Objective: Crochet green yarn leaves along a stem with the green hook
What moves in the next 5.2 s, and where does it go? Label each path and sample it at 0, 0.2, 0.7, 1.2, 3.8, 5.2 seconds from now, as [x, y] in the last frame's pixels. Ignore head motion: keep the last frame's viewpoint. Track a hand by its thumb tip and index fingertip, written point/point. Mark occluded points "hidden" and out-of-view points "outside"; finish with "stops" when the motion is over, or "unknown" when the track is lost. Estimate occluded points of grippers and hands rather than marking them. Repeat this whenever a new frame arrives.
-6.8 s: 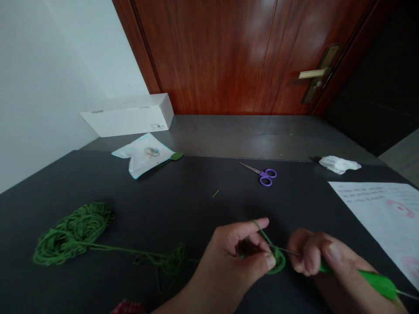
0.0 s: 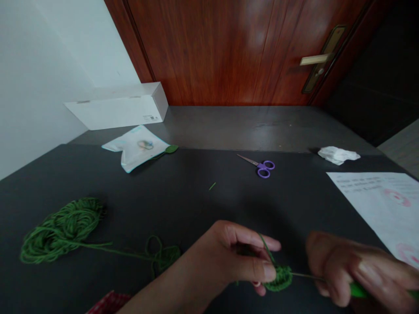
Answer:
green-handled crochet hook: hidden [374, 276] [373, 285] [331, 254] [375, 303] hidden
green crocheted leaves on a stem: [280, 278] [282, 289] [278, 287] [279, 284] [271, 304] [268, 276]
left hand: [286, 278]/[289, 257] [287, 289]/[294, 265] [284, 292]/[291, 268] [284, 281]/[292, 259] [271, 307]/[291, 280] [276, 281]/[280, 242]

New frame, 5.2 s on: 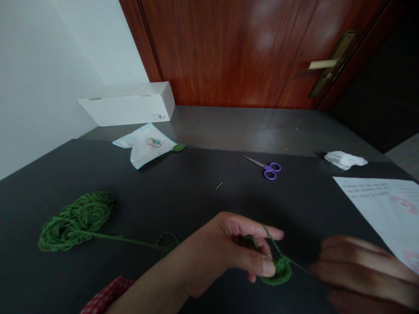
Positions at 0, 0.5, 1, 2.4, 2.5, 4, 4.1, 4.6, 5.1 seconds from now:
green-handled crochet hook: hidden hidden [392, 284] [373, 262] [370, 272] [327, 240] [327, 240] [332, 233] [349, 239]
green crocheted leaves on a stem: [279, 271] [284, 297] [284, 303] [276, 264] [277, 266] [271, 247] [271, 247] [270, 245] [271, 249]
left hand: [287, 276]/[290, 240] [283, 301]/[302, 279] [284, 304]/[306, 282] [281, 265]/[293, 238] [284, 267]/[294, 241] [279, 247]/[282, 221] [279, 246]/[281, 219] [278, 243]/[280, 217] [277, 246]/[283, 221]

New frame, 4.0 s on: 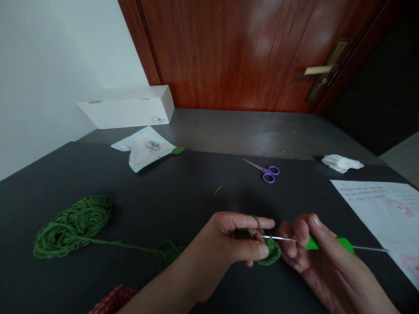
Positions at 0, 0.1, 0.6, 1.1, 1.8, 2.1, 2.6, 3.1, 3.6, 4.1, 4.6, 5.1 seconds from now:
green-handled crochet hook: [325, 244] [325, 244] [331, 238] [347, 243] [332, 237] [318, 237] [331, 252] [306, 274] [383, 306] [353, 251] [336, 273] [338, 268]
green crocheted leaves on a stem: [270, 252] [270, 251] [270, 250] [270, 254] [272, 265] [273, 260] [271, 250] [278, 259] [280, 286] [277, 275] [277, 252] [279, 246]
left hand: [279, 252]/[281, 225] [278, 251]/[280, 223] [278, 248]/[279, 222] [276, 251]/[282, 226] [277, 263]/[286, 248] [278, 258]/[285, 230] [277, 248]/[280, 234] [284, 265]/[283, 257] [282, 287]/[297, 259] [280, 274]/[292, 259] [284, 254]/[280, 223] [302, 267]/[269, 208]
right hand: [309, 217]/[303, 248] [308, 216]/[303, 247] [313, 211]/[311, 244] [320, 215]/[316, 251] [304, 215]/[316, 255] [297, 215]/[312, 252] [314, 228]/[300, 259] [290, 285]/[281, 277] outside [335, 223]/[327, 267] [286, 255]/[307, 265] [289, 250]/[311, 258]

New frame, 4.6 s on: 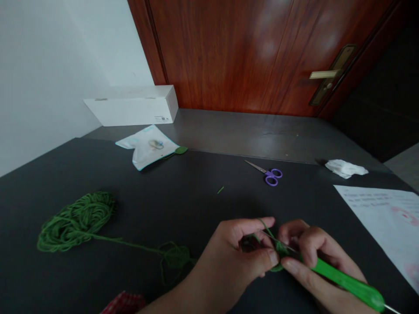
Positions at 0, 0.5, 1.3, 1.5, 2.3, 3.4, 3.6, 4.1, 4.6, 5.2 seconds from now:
green-handled crochet hook: [340, 279] [343, 273] [311, 280] [352, 292] [351, 279] [372, 259] [391, 281] [340, 306] [357, 294] [380, 279]
green crocheted leaves on a stem: [280, 255] [282, 249] [282, 253] [289, 262] [291, 262] [296, 291] [295, 289] [283, 265] [285, 263] [288, 291]
left hand: [288, 257]/[284, 226] [307, 271]/[273, 210] [289, 250]/[278, 218] [298, 259]/[290, 235] [300, 264]/[288, 230] [298, 293]/[307, 274] [297, 292]/[304, 275] [293, 268]/[287, 247] [297, 265]/[288, 238] [298, 304]/[297, 290]
right hand: [290, 258]/[311, 270] [292, 254]/[315, 262] [290, 274]/[286, 275] [332, 282]/[306, 287] [338, 270]/[311, 280] [332, 242]/[364, 308] [347, 261]/outside [325, 303]/outside unknown

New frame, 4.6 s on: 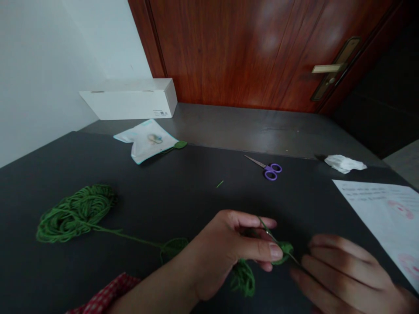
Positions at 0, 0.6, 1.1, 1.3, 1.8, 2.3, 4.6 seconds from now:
green-handled crochet hook: [352, 280] [374, 265] [376, 309] [377, 277] [320, 238] [342, 252] hidden
green crocheted leaves on a stem: [282, 252] [284, 278] [281, 287] [284, 299] [279, 239] [272, 227] [284, 283]
left hand: [294, 254]/[285, 229] [294, 290]/[293, 278] [283, 293]/[306, 271] [285, 307]/[309, 279] [286, 245]/[288, 210] [286, 230]/[273, 200] [286, 276]/[298, 253]

